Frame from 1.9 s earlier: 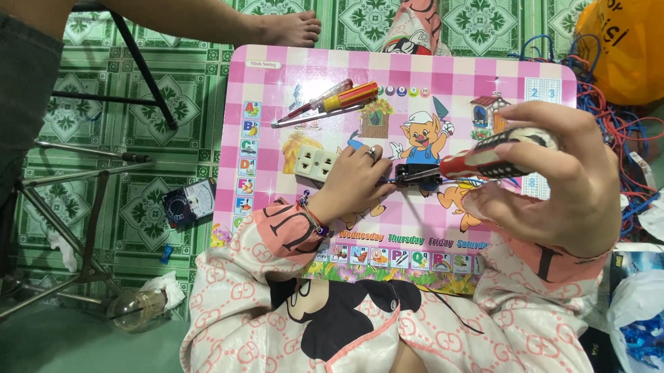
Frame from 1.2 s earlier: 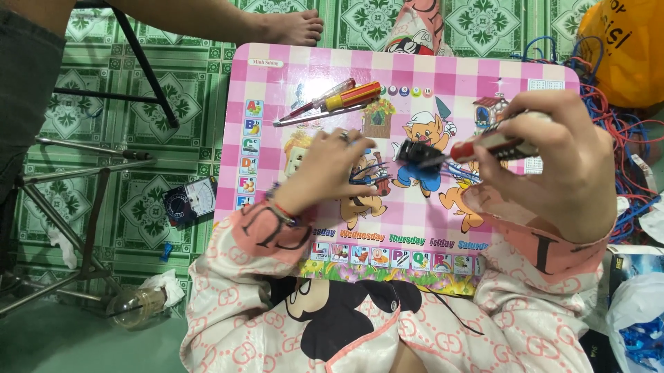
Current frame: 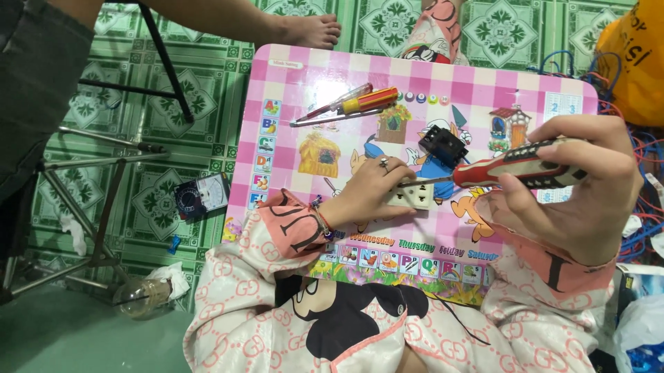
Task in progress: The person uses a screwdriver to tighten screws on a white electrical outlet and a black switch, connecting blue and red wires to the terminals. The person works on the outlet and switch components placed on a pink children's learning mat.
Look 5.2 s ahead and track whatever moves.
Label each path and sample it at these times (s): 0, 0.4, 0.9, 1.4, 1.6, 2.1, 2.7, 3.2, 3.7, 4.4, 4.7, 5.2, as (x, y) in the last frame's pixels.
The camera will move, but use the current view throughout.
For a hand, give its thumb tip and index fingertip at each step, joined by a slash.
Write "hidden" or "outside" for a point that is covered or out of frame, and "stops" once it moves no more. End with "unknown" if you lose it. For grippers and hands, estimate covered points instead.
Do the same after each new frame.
stars-and-stripes handled screwdriver: (496, 172) (491, 173) (473, 177) (460, 187) (457, 188) (454, 174) (466, 175) (448, 198) (458, 198) (477, 193) (478, 194) (472, 192)
left hand: (417, 214)/(413, 179) (416, 216)/(417, 182) (403, 187)/(418, 190) (401, 192)/(407, 194) (401, 191)/(407, 194) (402, 189)/(404, 193) (404, 193)/(402, 190) (400, 195)/(409, 191) (404, 193)/(404, 186) (402, 207)/(422, 179) stops
right hand: (504, 173)/(554, 151) (501, 179)/(550, 155) (481, 194)/(521, 178) (472, 207)/(502, 203) (466, 206)/(496, 204) (444, 190)/(502, 179) (438, 192)/(528, 180) (457, 235)/(515, 212) (444, 232)/(526, 212) (459, 207)/(497, 193) (475, 210)/(512, 191) (469, 217)/(507, 193)

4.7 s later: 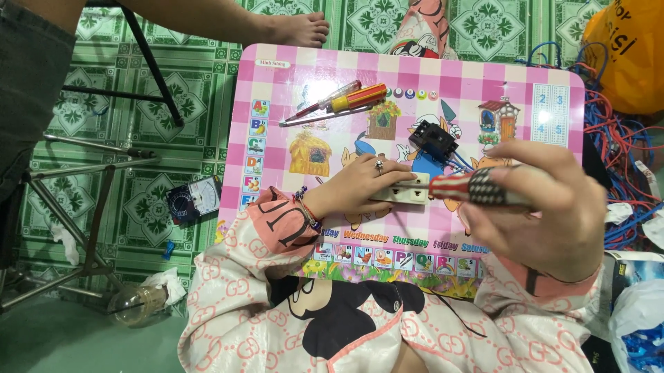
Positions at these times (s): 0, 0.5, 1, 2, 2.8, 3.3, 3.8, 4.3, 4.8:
stars-and-stripes handled screwdriver: (469, 186) (463, 185) (465, 185) (466, 195) (467, 197) (467, 186) (472, 193) (510, 206) (492, 196)
left hand: (396, 203)/(413, 177) (395, 205)/(414, 174) (383, 195)/(385, 179) (381, 195)/(384, 182) (383, 194)/(384, 183) (384, 194)/(385, 182) (383, 194)/(384, 182) (386, 186)/(382, 181) (383, 186)/(380, 181)
right hand: (467, 203)/(502, 183) (461, 211)/(497, 185) (465, 211)/(507, 187) (471, 226)/(489, 214) (470, 234)/(510, 209) (469, 213)/(514, 194) (473, 214)/(514, 197) (509, 217)/(584, 201) (476, 211)/(555, 193)

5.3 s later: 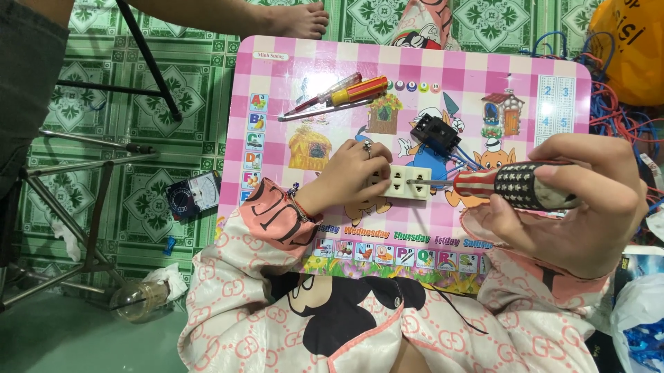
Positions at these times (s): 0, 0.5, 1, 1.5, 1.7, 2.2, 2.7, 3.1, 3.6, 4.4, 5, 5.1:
stars-and-stripes handled screwdriver: (493, 184) (488, 176) (489, 173) (486, 179) (486, 179) (486, 177) (485, 176) (485, 176) (482, 171) (489, 201) (501, 189) (509, 192)
left hand: (390, 179)/(381, 174) (395, 178)/(383, 174) (390, 181)/(379, 175) (387, 171)/(382, 166) (386, 181)/(382, 175) (389, 180)/(379, 174) (369, 137)/(362, 137) (394, 183)/(399, 147) (400, 203)/(411, 158) (399, 203)/(405, 166) stops
right hand: (482, 199)/(549, 176) (485, 191)/(542, 164) (462, 171)/(554, 142) (471, 196)/(539, 157) (468, 195)/(538, 157) (468, 190)/(538, 155) (468, 189)/(538, 154) (466, 191)/(537, 152) (456, 171)/(528, 145) (497, 237)/(526, 211) (493, 222)/(544, 200) (495, 224)/(555, 197)

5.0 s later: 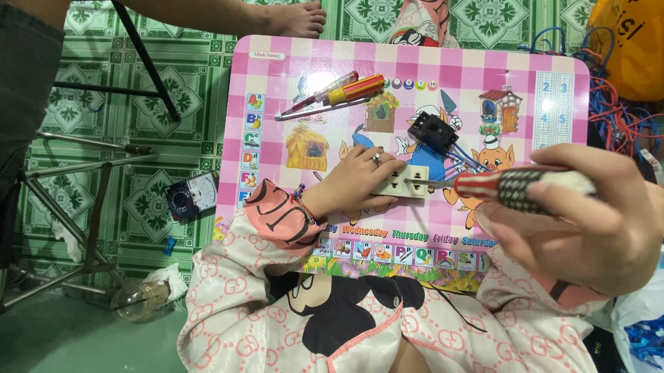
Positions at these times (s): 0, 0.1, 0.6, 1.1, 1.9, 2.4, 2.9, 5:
stars-and-stripes handled screwdriver: (496, 186) (504, 190) (496, 184) (506, 160) (505, 167) (516, 175) (518, 172) (597, 109)
left hand: (397, 201)/(403, 163) (398, 201)/(404, 163) (404, 198)/(407, 174) (404, 198)/(407, 174) (404, 197)/(407, 173) (404, 198)/(408, 175) (404, 198)/(407, 174) (408, 185)/(403, 176)
right hand: (489, 220)/(538, 197) (490, 221)/(550, 194) (501, 216)/(558, 184) (508, 181)/(555, 152) (512, 192)/(553, 156) (540, 183)/(587, 139) (524, 171)/(591, 125) outside/(662, 130)

